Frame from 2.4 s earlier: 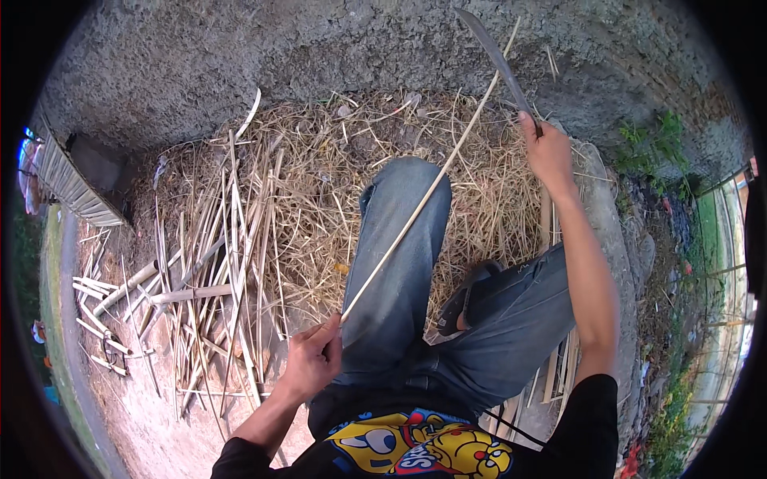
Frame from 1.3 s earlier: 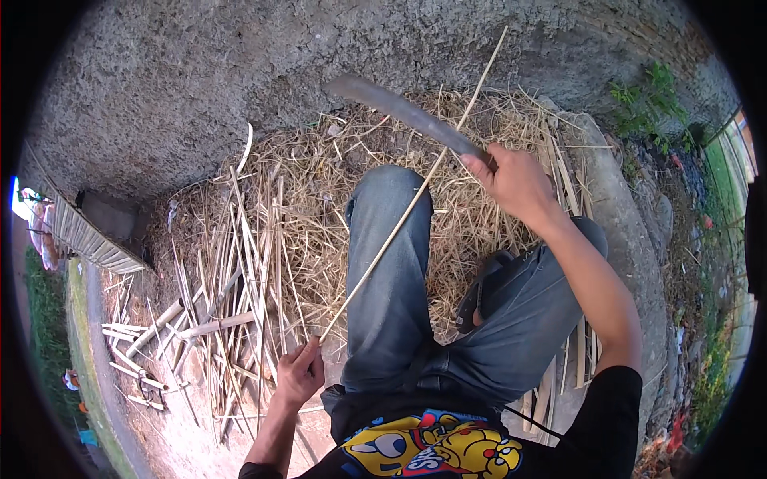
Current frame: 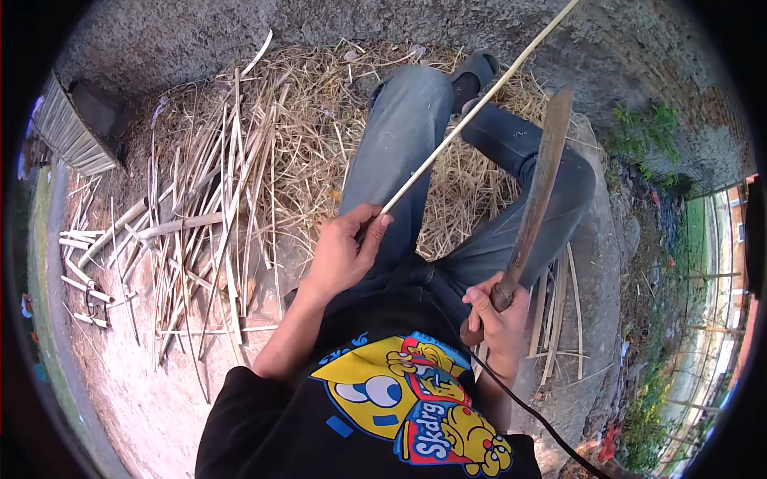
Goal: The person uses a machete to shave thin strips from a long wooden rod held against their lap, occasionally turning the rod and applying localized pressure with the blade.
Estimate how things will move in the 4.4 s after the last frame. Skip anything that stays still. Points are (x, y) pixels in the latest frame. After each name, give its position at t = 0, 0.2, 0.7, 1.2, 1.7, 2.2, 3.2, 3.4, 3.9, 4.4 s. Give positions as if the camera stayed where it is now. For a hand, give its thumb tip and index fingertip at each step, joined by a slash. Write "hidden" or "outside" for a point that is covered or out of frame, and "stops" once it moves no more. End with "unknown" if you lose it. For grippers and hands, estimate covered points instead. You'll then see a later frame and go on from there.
machete with a wooden handle: (536, 210) (489, 214) (381, 195) (388, 166) (375, 178) (372, 177) (385, 161) (396, 138) (409, 130) (436, 112)
long thin wooden rod: (467, 117) (458, 132) (442, 119) (433, 133) (446, 140) (439, 139) (438, 139) (439, 145) (431, 147) (423, 159)
left hand: (385, 217)/(383, 222) (390, 226)/(390, 230) (383, 202)/(382, 212) (393, 196)/(391, 205) (401, 202)/(398, 208) (398, 201)/(398, 207) (397, 205)/(395, 210) (393, 209)/(390, 205) (387, 211)/(382, 208) (369, 227)/(367, 222)
right hand: (474, 282)/(485, 293) (469, 295)/(477, 306) (411, 252)/(434, 255) (420, 195)/(445, 200) (413, 191)/(443, 194) (411, 197)/(440, 201) (417, 183)/(444, 191) (428, 167)/(454, 177) (431, 156)/(451, 170) (442, 136)/(459, 154)

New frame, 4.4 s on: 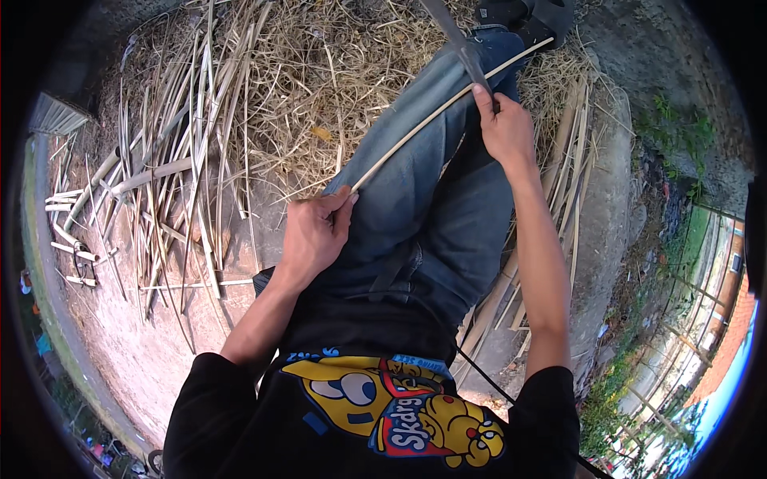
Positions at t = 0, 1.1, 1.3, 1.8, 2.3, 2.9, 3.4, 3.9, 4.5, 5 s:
machete with a wooden handle: (464, 50) (467, 42) (429, 61) (453, 47) (438, 46) (429, 63) (433, 59) (447, 46) (577, 87) (498, 62)
long thin wooden rod: (436, 113) (445, 101) (441, 100) (440, 101) (438, 95) (433, 98) (432, 100) (413, 112) (386, 125) (384, 130)
left hand: (353, 196)/(350, 187) (358, 181)/(355, 171) (356, 181)/(353, 171) (357, 178)/(355, 168) (360, 175)/(357, 166) (350, 180)/(348, 171) (347, 179)/(345, 171) (328, 190)/(329, 183) (298, 203)/(299, 198) (311, 183)/(313, 183)
right hand: (468, 85)/(483, 109) (475, 80)/(492, 106) (453, 96)/(475, 118) (471, 82)/(495, 103) (459, 84)/(482, 107) (466, 94)/(487, 117) (462, 99)/(484, 118) (475, 82)/(493, 103) (578, 94)/(558, 115) (494, 116)/(498, 133)

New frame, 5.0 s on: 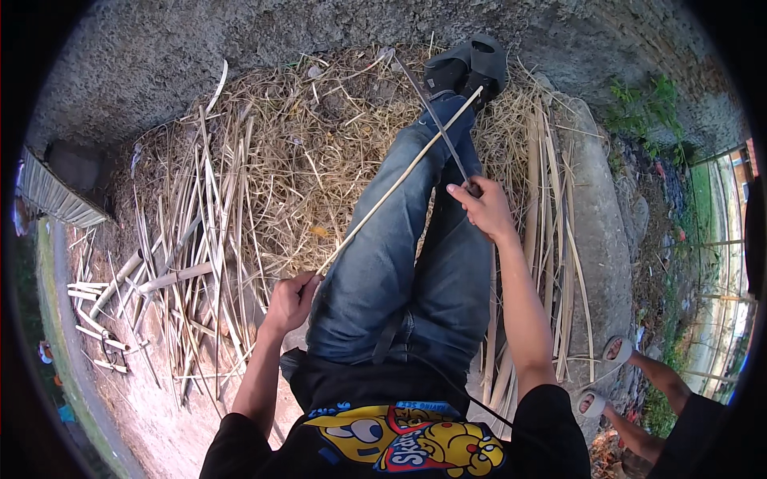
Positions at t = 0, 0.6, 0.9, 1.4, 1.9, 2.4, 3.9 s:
machete with a wooden handle: (442, 132) (463, 140) (443, 152) (413, 156) (396, 178) (466, 169) (462, 172)
long thin wooden rod: (364, 220) (351, 220) (350, 211) (356, 206) (361, 203) (360, 208) (403, 120)
left hand: (313, 276)/(315, 275) (305, 259)/(304, 261) (309, 240)/(309, 239) (319, 233)/(316, 234) (329, 227)/(327, 231) (328, 230)/(322, 237) (399, 117)/(395, 123)
right hand: (452, 183)/(461, 195) (472, 166)/(474, 182) (453, 175)/(459, 188) (435, 180)/(445, 189) (416, 202)/(426, 210) (456, 199)/(459, 210) (448, 172)/(448, 173)

